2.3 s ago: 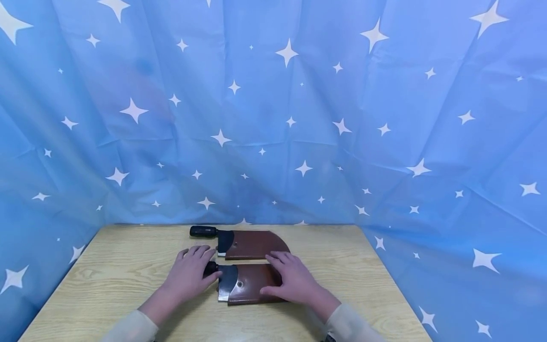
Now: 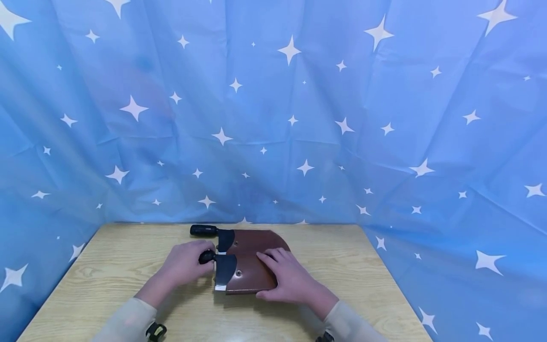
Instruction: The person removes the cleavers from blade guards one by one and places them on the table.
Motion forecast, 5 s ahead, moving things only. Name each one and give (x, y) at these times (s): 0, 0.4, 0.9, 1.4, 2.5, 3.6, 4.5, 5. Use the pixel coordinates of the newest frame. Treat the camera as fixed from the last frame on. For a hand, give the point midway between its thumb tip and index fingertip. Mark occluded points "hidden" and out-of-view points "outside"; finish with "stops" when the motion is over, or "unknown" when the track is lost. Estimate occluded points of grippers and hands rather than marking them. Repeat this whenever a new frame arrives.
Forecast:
cleaver with black handle: (226, 268) (223, 264) (222, 263) (222, 264) (219, 266) (217, 266) stops
brown leather blade guard: (260, 273) (264, 269) (266, 268) (267, 267) (270, 270) (276, 270) stops
left hand: (220, 259) (215, 255) (211, 253) (210, 253) (208, 254) (205, 254) (203, 255) (201, 254)
right hand: (263, 274) (268, 269) (269, 268) (270, 268) (273, 270) (278, 269) stops

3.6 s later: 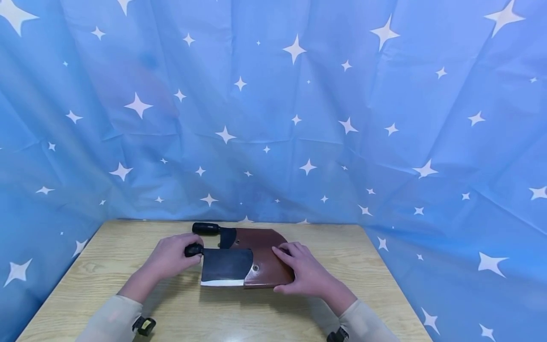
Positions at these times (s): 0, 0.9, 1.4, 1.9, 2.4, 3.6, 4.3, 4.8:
cleaver with black handle: (219, 264) (216, 265) (215, 264) (214, 265) (211, 267) (206, 271) (205, 276) (204, 279)
brown leather blade guard: (278, 269) (279, 269) (282, 269) (284, 269) (285, 270) (293, 272) (297, 279) (294, 280)
left hand: (207, 252) (205, 253) (203, 252) (202, 253) (199, 255) (189, 258) (188, 265) (187, 269)

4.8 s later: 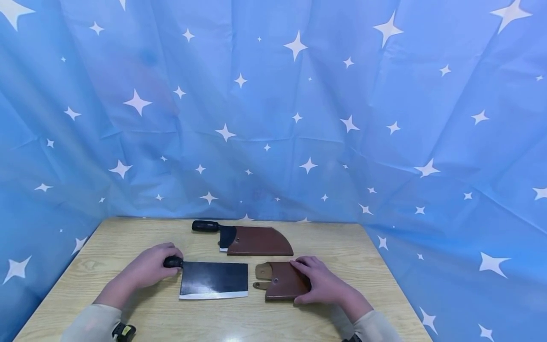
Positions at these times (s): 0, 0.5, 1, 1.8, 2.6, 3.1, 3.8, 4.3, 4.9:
left hand: (187, 267) (188, 266) (188, 268) (216, 232) (226, 225) stops
right hand: (298, 281) (297, 282) (296, 281) (278, 248) (253, 239) (249, 241) (249, 240) stops

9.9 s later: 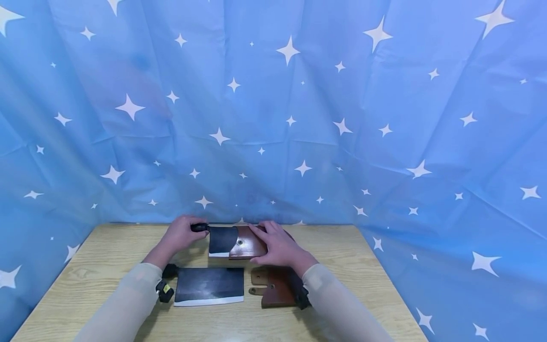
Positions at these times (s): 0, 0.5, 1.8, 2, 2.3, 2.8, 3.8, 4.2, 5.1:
cleaver with black handle: (220, 238) (220, 238) (218, 238) (218, 238) (216, 239) (213, 239) (210, 239) (208, 241) (204, 242)
brown leather blade guard: (257, 243) (258, 243) (261, 243) (262, 243) (264, 244) (267, 243) (275, 243) (278, 244) (284, 245)
left hand: (214, 228) (214, 227) (211, 226) (210, 226) (208, 227) (205, 228) (199, 229) (196, 230) (190, 231)
right hand: (257, 243) (257, 242) (261, 242) (262, 242) (263, 242) (267, 241) (273, 242) (277, 243) (284, 244)

